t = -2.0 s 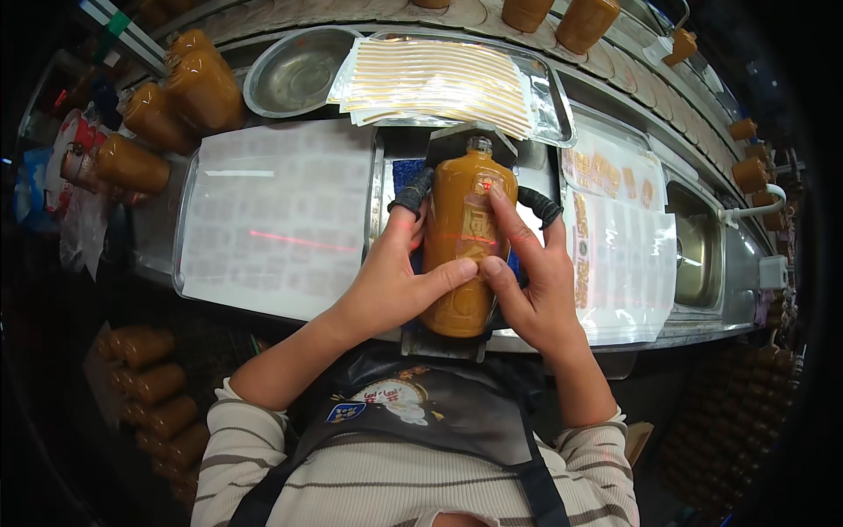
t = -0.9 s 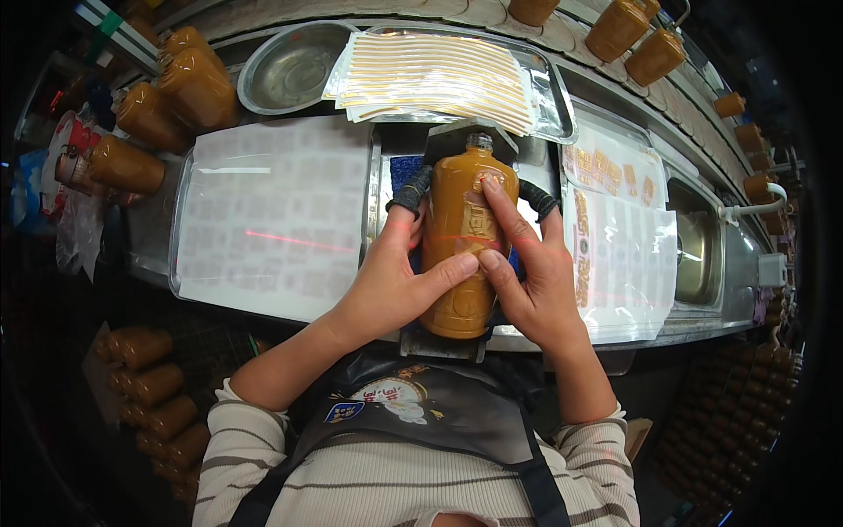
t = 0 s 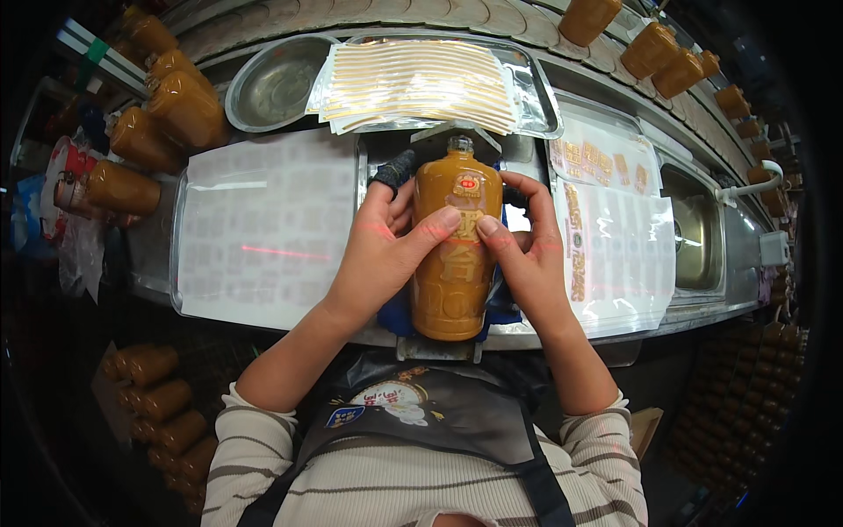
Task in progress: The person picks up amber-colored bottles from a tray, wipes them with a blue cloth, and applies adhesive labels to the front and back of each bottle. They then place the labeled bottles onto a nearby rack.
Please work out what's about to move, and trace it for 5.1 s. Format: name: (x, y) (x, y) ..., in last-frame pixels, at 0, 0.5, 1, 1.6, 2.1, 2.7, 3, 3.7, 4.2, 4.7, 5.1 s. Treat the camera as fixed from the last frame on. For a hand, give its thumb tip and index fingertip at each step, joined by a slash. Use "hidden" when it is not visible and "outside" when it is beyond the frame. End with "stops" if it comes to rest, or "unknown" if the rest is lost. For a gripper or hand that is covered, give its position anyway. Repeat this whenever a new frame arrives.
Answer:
dark blue squeegee card: (497, 285) (493, 270) (494, 271) (500, 268) (503, 264) (512, 260) (505, 316) (496, 325) (497, 323) (495, 319) (493, 311)
left hand: (449, 213)/(426, 164) (457, 182)/(434, 163) (452, 181)/(435, 159) (460, 177)/(437, 162) (462, 176)/(443, 150) (478, 170)/(438, 163) (443, 238)/(417, 205) (447, 258)/(419, 191) (449, 257)/(422, 198) (458, 260)/(419, 231) (462, 230)/(425, 211)
right hand: (483, 220)/(502, 179) (476, 196)/(489, 168) (477, 194)/(487, 169) (478, 187)/(492, 168) (482, 182)/(491, 169) (500, 181)/(491, 164) (489, 253)/(506, 194) (481, 252)/(503, 194) (482, 252)/(505, 192) (482, 245)/(504, 195) (478, 233)/(503, 196)

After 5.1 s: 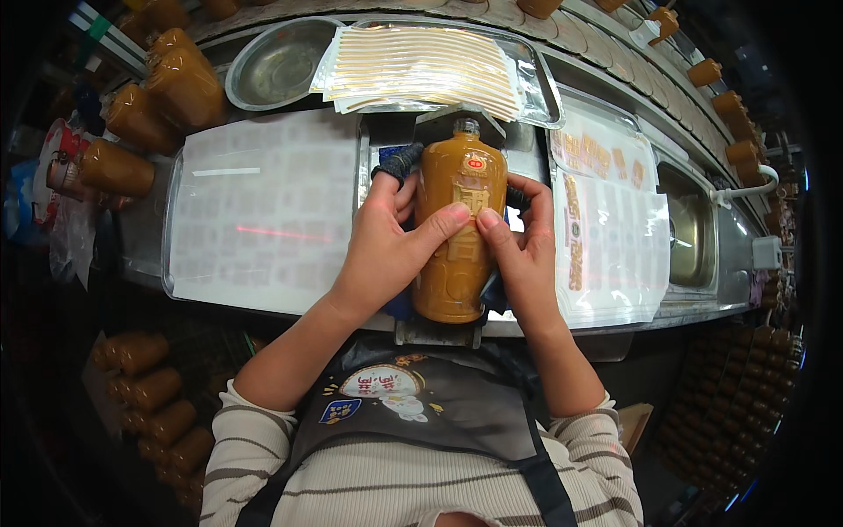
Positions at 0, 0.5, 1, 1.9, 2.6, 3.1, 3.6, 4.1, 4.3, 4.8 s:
amber bottle with gold characters: (457, 224) (457, 231) (464, 229) (461, 219) (465, 222) (466, 214) (470, 208) (478, 216) (480, 221) (471, 220)
dark blue squeegee card: (494, 292) hidden hidden (535, 205) (505, 178) (482, 206) (514, 242) (529, 235) (528, 243) (534, 213)
left hand: (466, 209)/(427, 191) (473, 190)/(442, 167) (486, 172)/(442, 153) (482, 174)/(436, 149) (471, 239)/(426, 209) (436, 227)/(411, 192) (455, 230)/(417, 174) (466, 231)/(470, 196) (476, 242)/(477, 211) (446, 224)/(426, 205)
right hand: (480, 213)/(505, 179) (501, 190)/(513, 174) (511, 176)/(513, 170) (535, 202)/(547, 170) (501, 174)/(516, 150) (493, 236)/(482, 219) (508, 244)/(528, 221) (530, 226)/(546, 208) (524, 236)/(537, 206) (527, 203)/(540, 190)

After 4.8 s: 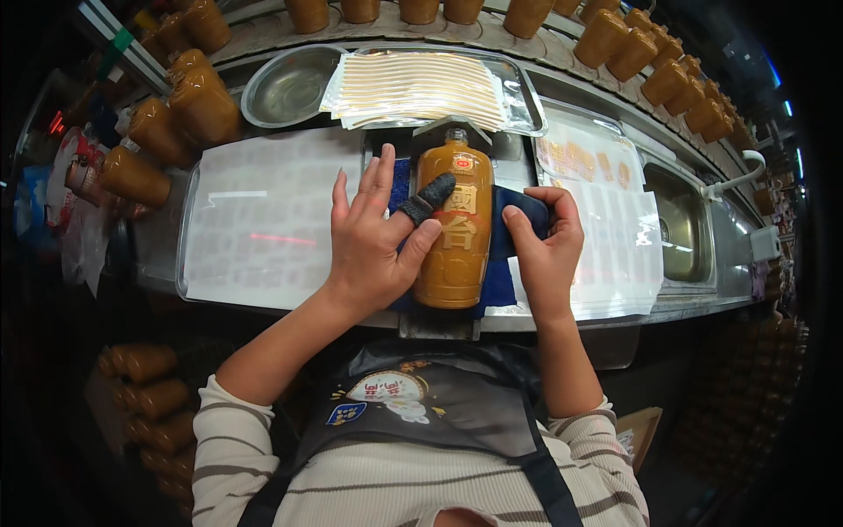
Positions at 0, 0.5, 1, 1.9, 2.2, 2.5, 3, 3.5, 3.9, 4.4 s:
amber bottle with gold characters: (452, 221) (448, 220) (453, 216) (445, 222) (442, 204) stops
dark blue squeegee card: (519, 219) (506, 227) (506, 227) (498, 185) (469, 252) (415, 267) (516, 241) (522, 245) (552, 270) (578, 294)
label strip with green seal: (558, 198) (558, 198) (558, 198) (558, 198) (558, 198) (558, 198) (558, 198) (558, 198) (558, 198) (567, 223)
left hand: (434, 229)/(419, 215) (448, 216)/(436, 198) (448, 214)/(421, 209) (422, 225)/(410, 220) (389, 233)/(390, 213) (374, 237)/(371, 197) (437, 222)/(427, 190) (445, 232)/(450, 207) (437, 265)/(440, 234) (364, 234)/(363, 200)
right hand: (512, 209)/(524, 198) (496, 220)/(514, 200) (496, 218)/(512, 201) (492, 193)/(492, 173) (487, 268)/(464, 259) (426, 296)/(408, 280) (511, 227)/(522, 220) (522, 232)/(528, 225) (480, 282)/(484, 247) (571, 258)/(592, 250)

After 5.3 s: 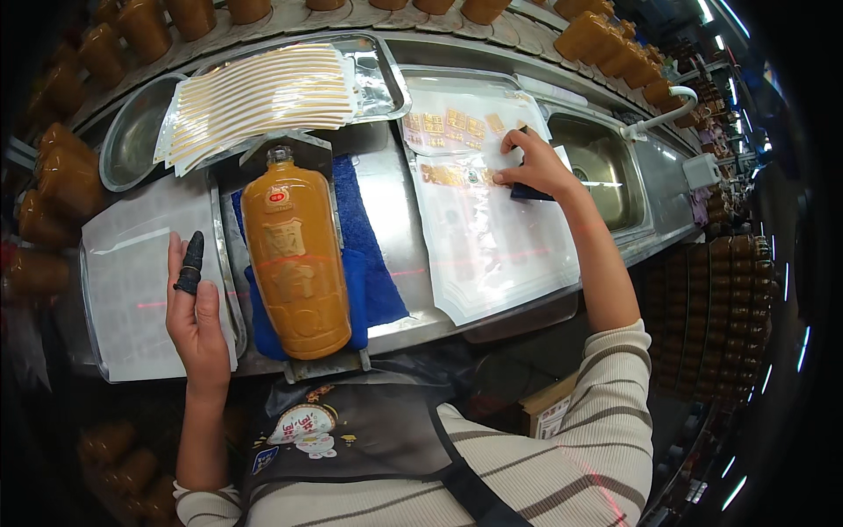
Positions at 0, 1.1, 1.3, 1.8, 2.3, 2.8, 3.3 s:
dark blue squeegee card: (529, 191) (413, 345) (408, 336) (402, 333) stops
label strip with green seal: (461, 175) (282, 334) (281, 319) (286, 315) stops
left hand: (199, 282)/(193, 242) (248, 321)/(236, 294) (247, 300)/(238, 281) (263, 298)/(255, 278) (267, 293)/(258, 273) (265, 294)/(258, 277) (265, 294)/(257, 265)
right hand: (503, 171)/(508, 157) (366, 304)/(376, 303) (360, 287)/(368, 287) (356, 281)/(364, 283) stops

